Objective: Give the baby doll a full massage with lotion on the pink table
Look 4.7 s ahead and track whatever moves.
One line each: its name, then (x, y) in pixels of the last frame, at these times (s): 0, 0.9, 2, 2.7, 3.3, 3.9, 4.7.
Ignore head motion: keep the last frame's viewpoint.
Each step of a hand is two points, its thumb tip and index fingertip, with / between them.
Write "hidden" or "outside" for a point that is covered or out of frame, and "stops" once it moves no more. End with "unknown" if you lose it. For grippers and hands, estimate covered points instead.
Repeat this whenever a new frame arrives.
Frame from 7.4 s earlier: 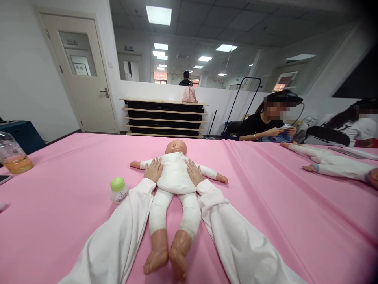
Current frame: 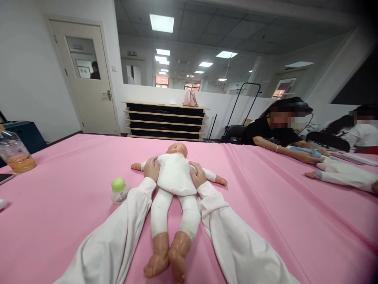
left hand: (157, 159)/(160, 155) (177, 165)/(177, 165) (173, 176)/(173, 177) (166, 183)/(169, 183) (180, 205)/(187, 199) stops
right hand: (187, 168)/(189, 164) (179, 166)/(179, 165) (180, 182)/(181, 183) (169, 154)/(174, 148) (175, 145)/(183, 145) stops

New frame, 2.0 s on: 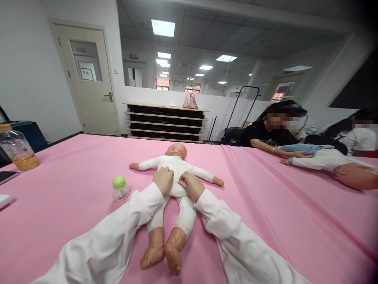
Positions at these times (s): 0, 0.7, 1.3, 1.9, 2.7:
left hand: (172, 175)/(172, 176) (165, 181)/(168, 181) (178, 202)/(185, 197) stops
right hand: (178, 181)/(179, 182) (168, 154)/(173, 149) (175, 145)/(182, 145) stops

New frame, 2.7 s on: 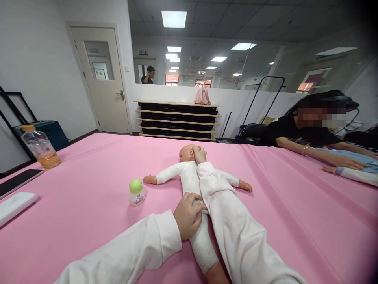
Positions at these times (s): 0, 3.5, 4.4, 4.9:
left hand: (199, 212)/(209, 210) (204, 152)/(204, 151) (219, 163)/(218, 160) (233, 198)/(235, 190)

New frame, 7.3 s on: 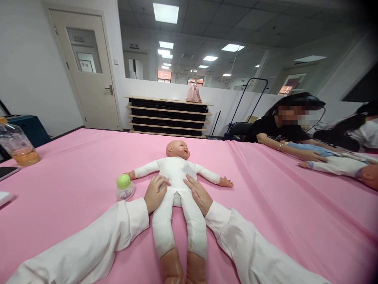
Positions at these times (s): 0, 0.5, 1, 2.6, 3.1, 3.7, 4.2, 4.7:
lotion bottle with green cap: (125, 188) (125, 188) hidden (160, 225) (161, 232) (162, 226) (160, 224) (142, 187)
left hand: (165, 185)/(170, 186) (145, 193)/(148, 183) unknown
right hand: (191, 190)/(183, 179) (195, 195)/(179, 198) (188, 192)/(169, 198) stops

